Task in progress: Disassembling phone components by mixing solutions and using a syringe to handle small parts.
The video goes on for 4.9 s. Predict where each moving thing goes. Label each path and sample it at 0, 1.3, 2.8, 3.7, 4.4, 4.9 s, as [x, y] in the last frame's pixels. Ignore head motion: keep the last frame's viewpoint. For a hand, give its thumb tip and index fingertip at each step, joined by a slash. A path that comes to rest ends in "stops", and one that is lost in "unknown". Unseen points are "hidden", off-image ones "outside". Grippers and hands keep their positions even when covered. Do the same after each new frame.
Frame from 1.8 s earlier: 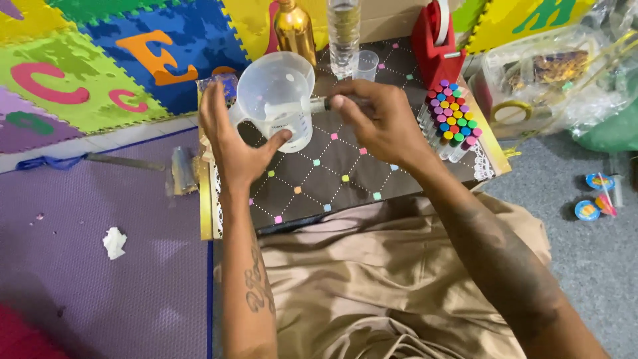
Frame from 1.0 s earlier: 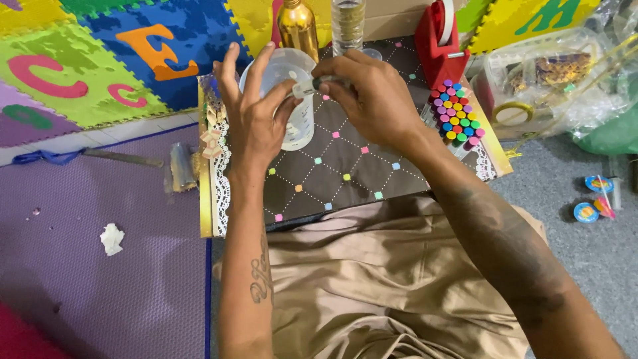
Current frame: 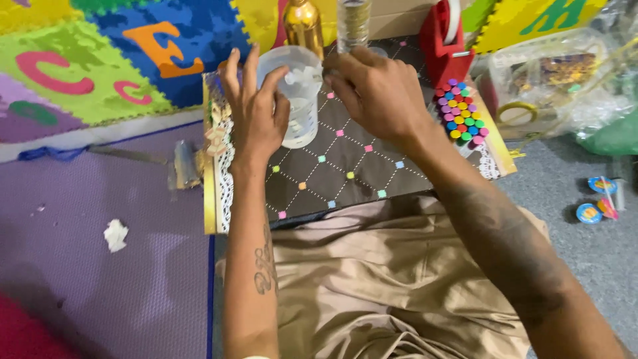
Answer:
clear plastic syringe: [308, 75] [306, 86] [360, 134] [354, 137] stops
left hand: [274, 93]/[286, 70] [317, 84]/[273, 65] [347, 136]/[340, 126] [340, 135]/[334, 128] [336, 130]/[328, 122] [371, 149]/[360, 137]
right hand: [331, 77]/[331, 65] [334, 84]/[320, 75] [379, 147]/[379, 134] [449, 146]/[468, 127] [443, 138]/[436, 142] [377, 136]/[384, 115]

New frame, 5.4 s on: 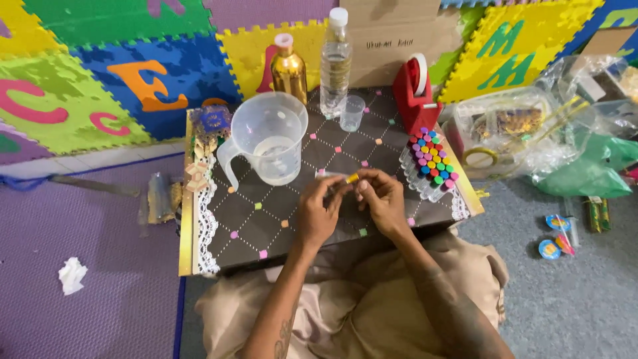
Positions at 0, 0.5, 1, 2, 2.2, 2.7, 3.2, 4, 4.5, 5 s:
yellow vial cap: [352, 178] [348, 188] [345, 189] [347, 189] [345, 190] [345, 189] [347, 188] [346, 188] [356, 185] [348, 185]
left hand: [348, 184]/[343, 176] [342, 194]/[339, 187] [341, 194]/[338, 189] [341, 194]/[338, 188] [341, 194]/[336, 188] [341, 194]/[337, 188] [340, 194]/[337, 189] [341, 195]/[336, 189] [339, 193]/[336, 187] [332, 187]/[330, 177]
right hand: [360, 181]/[354, 174] [353, 183]/[348, 182] [351, 184]/[346, 181] [348, 188]/[347, 175] [350, 186]/[348, 183] [350, 185]/[348, 182] [348, 189]/[347, 178] [349, 189]/[348, 181] [354, 188]/[352, 179] [347, 190]/[350, 182]

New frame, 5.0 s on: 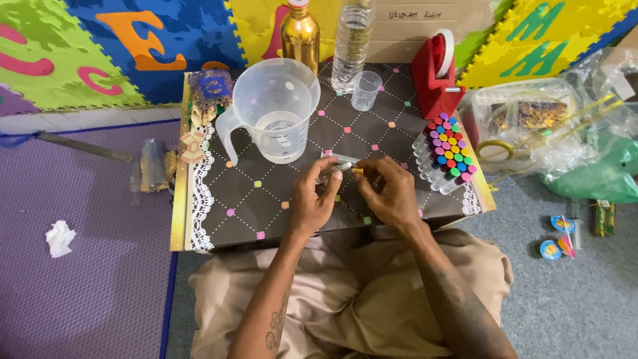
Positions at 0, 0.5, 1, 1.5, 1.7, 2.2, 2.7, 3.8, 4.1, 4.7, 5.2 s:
small clear roller vial: [332, 171] [325, 175] [324, 181] [327, 183] [327, 184] [328, 184] [328, 184] [329, 183] [329, 184] [333, 178] [330, 184]
left hand: [340, 172]/[339, 161] [328, 173]/[330, 169] [333, 178]/[335, 177] [338, 181]/[336, 183] [337, 180]/[336, 184] [335, 181]/[332, 186] [336, 181]/[333, 187] [334, 182]/[334, 183] [335, 184]/[334, 183] [335, 173]/[342, 170] [337, 183]/[332, 183]
right hand: [355, 177]/[359, 168] [358, 180]/[362, 165] [342, 170]/[333, 165] [343, 174]/[336, 172] [343, 174]/[338, 173] [342, 175]/[337, 176] [342, 174]/[336, 176] [346, 175]/[339, 175] [344, 176]/[338, 177] [348, 171]/[341, 164] [342, 175]/[336, 172]

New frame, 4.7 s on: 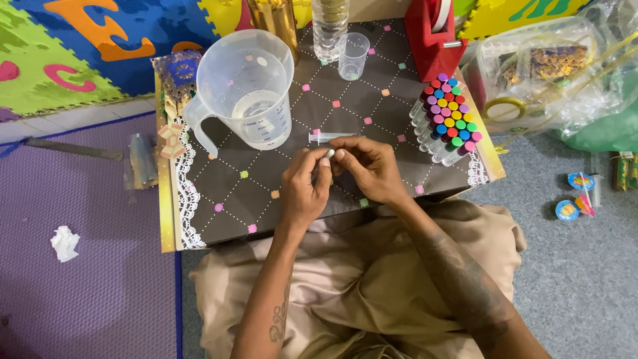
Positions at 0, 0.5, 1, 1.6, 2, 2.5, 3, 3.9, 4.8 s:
left hand: [323, 157]/[331, 152] [328, 167]/[324, 167] [328, 168]/[323, 171] [327, 165]/[324, 160] [326, 166]/[323, 165] [327, 167]/[322, 169] [332, 168]/[325, 155] [329, 167]/[325, 170] [326, 167]/[323, 170]
right hand: [338, 153]/[331, 145] [332, 159]/[325, 156] [331, 160]/[324, 162] [335, 156]/[328, 153] [332, 159]/[327, 153] [330, 159]/[324, 159] [333, 156]/[327, 151] [334, 158]/[327, 157] [331, 161]/[325, 159]

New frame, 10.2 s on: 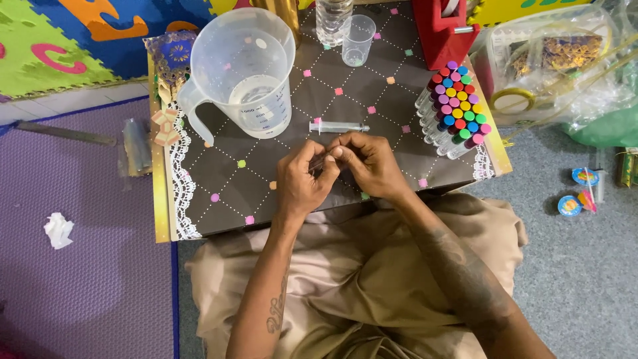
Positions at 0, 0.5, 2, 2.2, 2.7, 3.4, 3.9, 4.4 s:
left hand: [328, 156]/[327, 162] [327, 157]/[327, 155] [329, 158]/[326, 149] [328, 153]/[326, 151] [326, 155]/[323, 162] [327, 150]/[329, 149] [326, 150]/[323, 152] [319, 148]/[324, 154]

